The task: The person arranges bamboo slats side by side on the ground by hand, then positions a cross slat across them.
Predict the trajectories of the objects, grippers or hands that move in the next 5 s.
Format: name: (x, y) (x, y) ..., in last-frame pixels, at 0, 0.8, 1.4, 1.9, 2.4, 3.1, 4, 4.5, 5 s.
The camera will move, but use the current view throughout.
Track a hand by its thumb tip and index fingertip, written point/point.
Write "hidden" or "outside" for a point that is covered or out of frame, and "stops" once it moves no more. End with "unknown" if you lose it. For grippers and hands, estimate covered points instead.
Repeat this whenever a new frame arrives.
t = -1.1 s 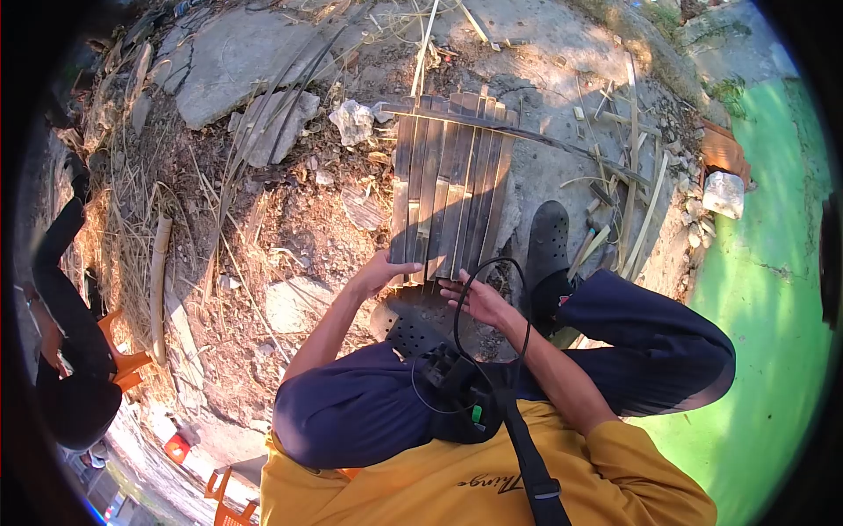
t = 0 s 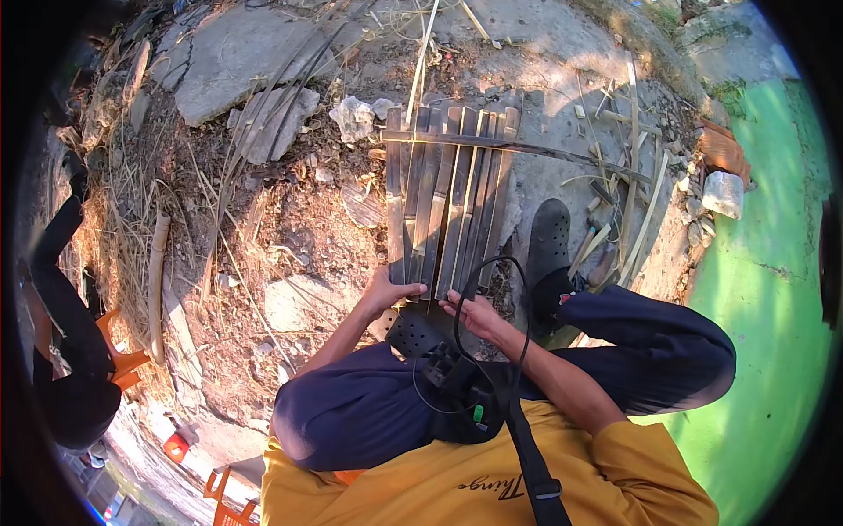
long dark bamboo slat: (519, 147) (519, 147) (519, 147) (519, 147) (535, 147) (537, 136) (537, 134) (541, 141) (531, 116)
left hand: (424, 285)/(419, 270) (410, 256)/(404, 247) (397, 263)/(381, 233) (393, 264)/(375, 235) (359, 242)/(346, 215) (397, 193)/(383, 173) (400, 199)/(386, 177) (410, 187)/(389, 166) (515, 209)/(487, 163)
right hand: (452, 287)/(446, 290) (481, 277)/(476, 285) (473, 294)/(475, 303) (521, 148)/(526, 134) (580, 163)/(564, 130) (540, 172)/(533, 144) (531, 171)/(529, 140) (536, 176)/(532, 148) (526, 164)/(525, 129)

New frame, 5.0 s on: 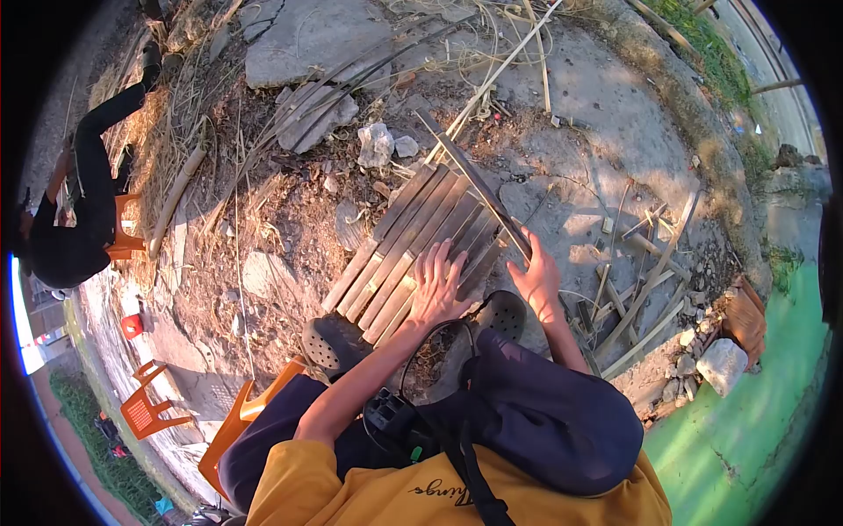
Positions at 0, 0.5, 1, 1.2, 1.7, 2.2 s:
long dark bamboo slat: (508, 226) (501, 227) (494, 267) (491, 262) stops
left hand: (474, 298)/(464, 245) (463, 296)/(463, 265) (463, 294)/(456, 272) (463, 267)/(437, 229) (451, 218)/(402, 191) (448, 216)/(400, 190)
right hand: (507, 261)/(525, 226) (504, 250)/(522, 226) (496, 271)/(494, 254) stops

